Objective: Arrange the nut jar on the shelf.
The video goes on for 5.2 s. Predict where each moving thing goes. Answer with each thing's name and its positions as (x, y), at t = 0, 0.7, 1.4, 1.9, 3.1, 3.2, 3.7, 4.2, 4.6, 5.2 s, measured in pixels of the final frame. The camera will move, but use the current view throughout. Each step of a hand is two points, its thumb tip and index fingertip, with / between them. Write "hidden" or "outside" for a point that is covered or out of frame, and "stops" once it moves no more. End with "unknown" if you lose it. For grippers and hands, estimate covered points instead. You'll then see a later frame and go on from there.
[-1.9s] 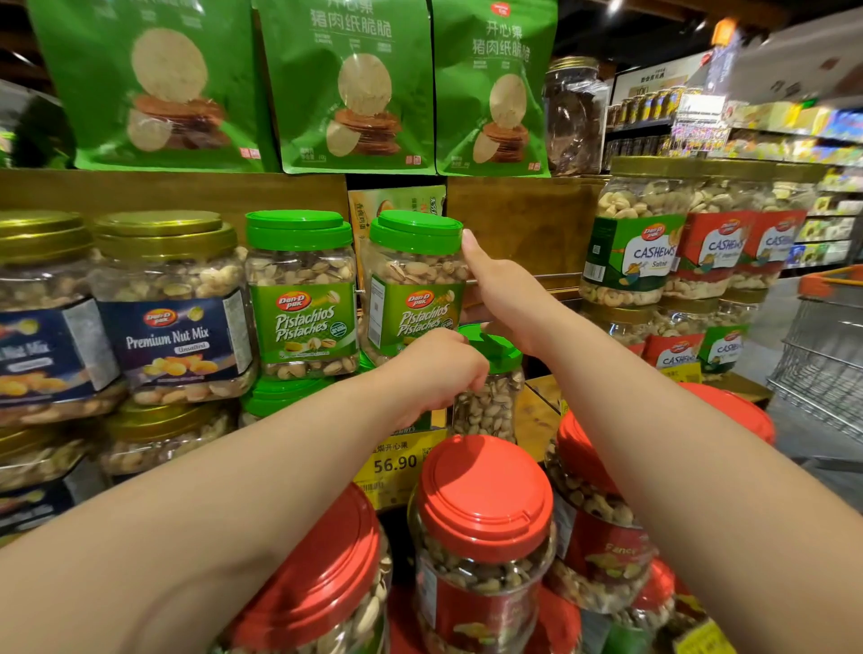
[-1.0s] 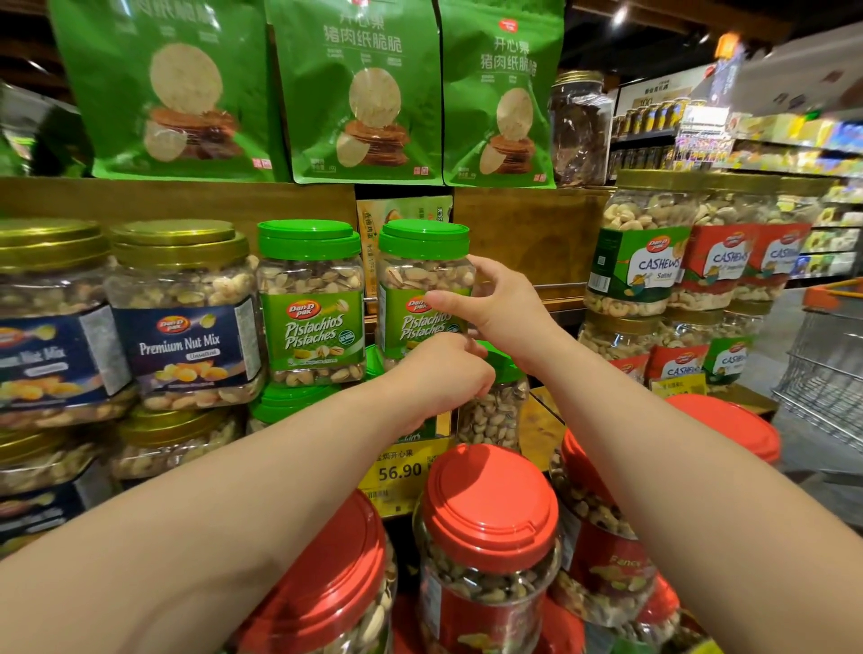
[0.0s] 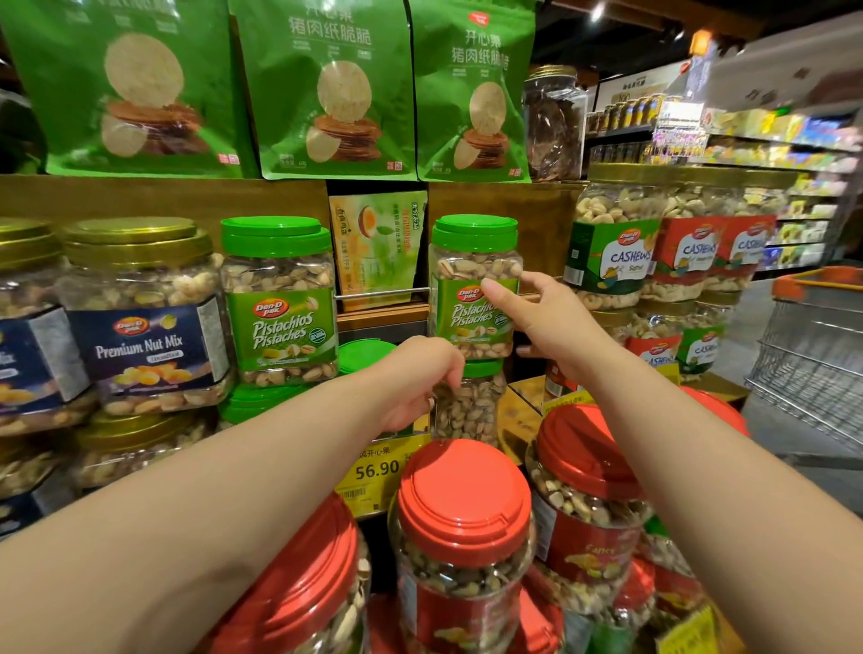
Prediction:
green-lidded pistachio jar: (473, 287) (467, 291) (469, 290) (455, 288) (422, 277) (422, 276) (417, 272) (422, 270) (423, 272) (411, 287)
green-lidded pistachio jar: (471, 410) (471, 410) (471, 410) (471, 410) (473, 396) (469, 395) (471, 393) (459, 397) stops
left hand: (460, 388)/(466, 366) (449, 390)/(449, 368) (468, 327)/(449, 309) (458, 318)/(416, 304) (426, 303)/(382, 300) (428, 303)/(383, 301) (424, 296)/(376, 295) (424, 297)/(377, 291) (424, 303)/(375, 290) (403, 317)/(375, 302)
right hand: (482, 280)/(503, 273) (463, 311)/(482, 306) (465, 306)/(475, 304) (484, 288)/(465, 303) (460, 380)/(464, 331) (476, 391)/(479, 326) (462, 384)/(481, 332) (453, 378)/(460, 333) (458, 305)/(466, 279) (457, 306)/(446, 301)

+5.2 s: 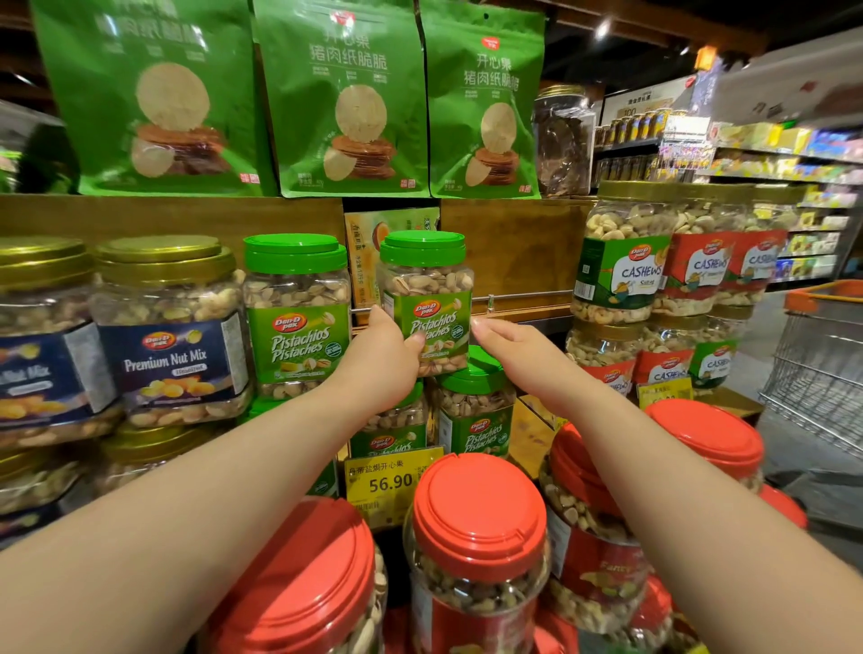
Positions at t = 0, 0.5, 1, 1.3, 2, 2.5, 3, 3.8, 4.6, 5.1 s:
green-lidded pistachio jar: (298, 318) (298, 318) (298, 318) (298, 318) (298, 318) (298, 318) (301, 316) (322, 311) stops
left hand: (417, 331)/(390, 316) (414, 332)/(382, 307) (415, 333)/(386, 310) (417, 332)/(394, 316) (420, 355)/(391, 310) (274, 356)/(271, 314) (290, 367)/(274, 321) (314, 372)/(294, 298) (79, 382)/(94, 321) (133, 398)/(127, 390)
right hand: (471, 320)/(458, 315) (463, 321)/(454, 322) (439, 390)/(450, 355) (446, 395)/(460, 352) (434, 354)/(444, 311) (403, 326)/(393, 300) (351, 361)/(360, 298) (363, 366)/(380, 296) (297, 358)/(295, 319) (239, 383)/(260, 305)

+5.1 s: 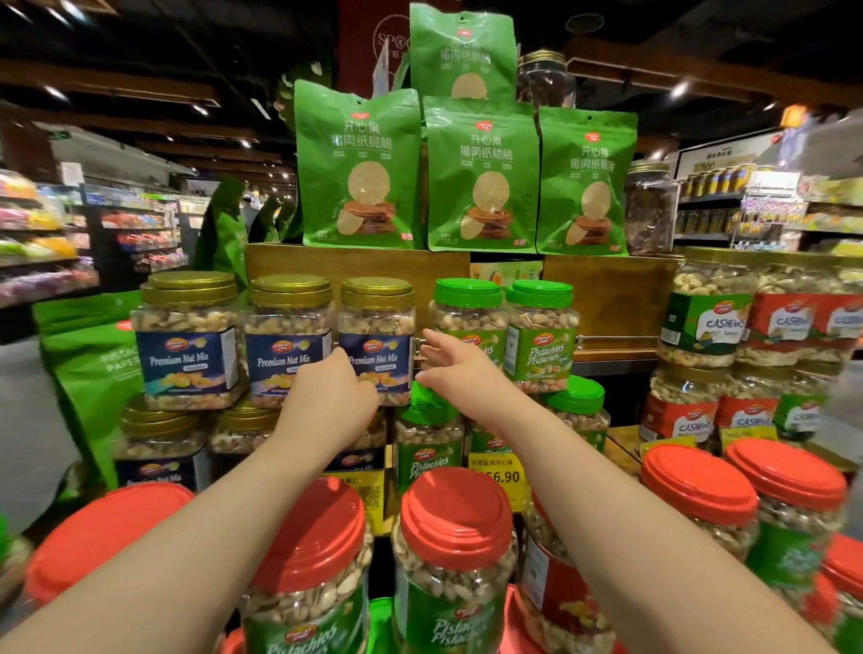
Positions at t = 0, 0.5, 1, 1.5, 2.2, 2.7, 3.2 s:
gold-lidded nut mix jar with blue label: (376, 342) (394, 340) stops
left hand: (358, 381)/(350, 377) (379, 377)/(360, 360) (280, 370)/(279, 351) (255, 374)/(253, 358) (148, 348)/(162, 342) (145, 398)/(149, 356) (144, 401)/(131, 343)
right hand: (420, 380)/(428, 328) (429, 379)/(424, 336) (391, 349)/(385, 334) (314, 369)/(334, 322) (258, 336)/(260, 309) (222, 400)/(204, 372) (215, 402)/(220, 362)

